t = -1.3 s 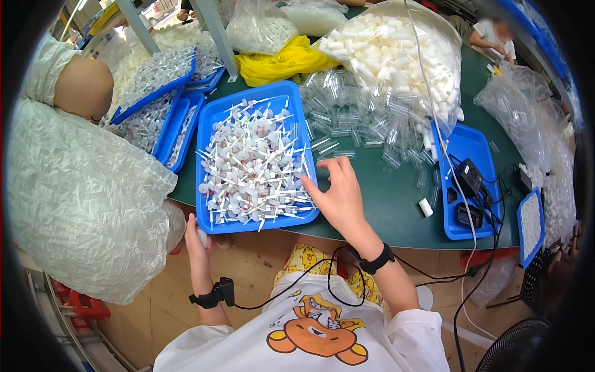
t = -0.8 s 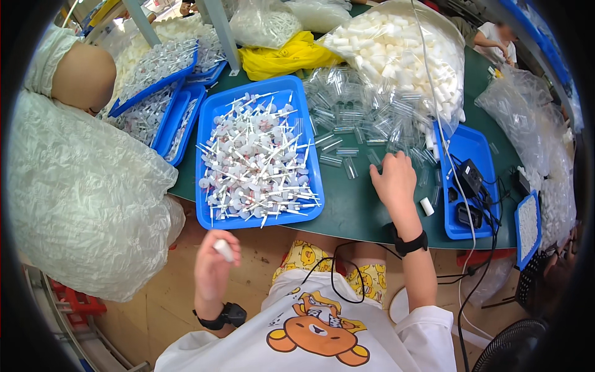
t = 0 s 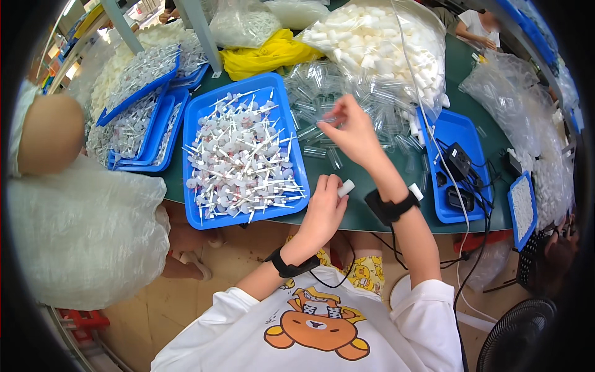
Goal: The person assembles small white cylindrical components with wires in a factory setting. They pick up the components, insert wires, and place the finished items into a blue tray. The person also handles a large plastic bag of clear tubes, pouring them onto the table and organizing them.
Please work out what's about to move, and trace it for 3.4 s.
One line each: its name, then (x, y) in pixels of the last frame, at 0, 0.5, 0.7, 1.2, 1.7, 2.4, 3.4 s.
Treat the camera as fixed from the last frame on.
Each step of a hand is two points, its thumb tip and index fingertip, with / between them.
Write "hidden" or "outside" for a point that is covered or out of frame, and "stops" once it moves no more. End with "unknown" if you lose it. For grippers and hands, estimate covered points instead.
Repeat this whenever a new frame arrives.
blue tray of white applicator parts: (244, 152) (244, 152) (244, 152) (242, 151) (231, 153) (220, 156) (220, 155)
white cylindrical cap: (346, 188) (352, 169) stops
left hand: (344, 198)/(340, 187) (339, 223)/(347, 212) (229, 227)/(225, 214) (189, 193)/(194, 184) (186, 203)/(185, 192) (180, 210)/(179, 198) (176, 212)/(176, 198)
right hand: (323, 127)/(338, 114) (351, 149)/(360, 141) (328, 180)/(331, 174) (306, 171)/(298, 174) (292, 171)/(283, 165) unknown

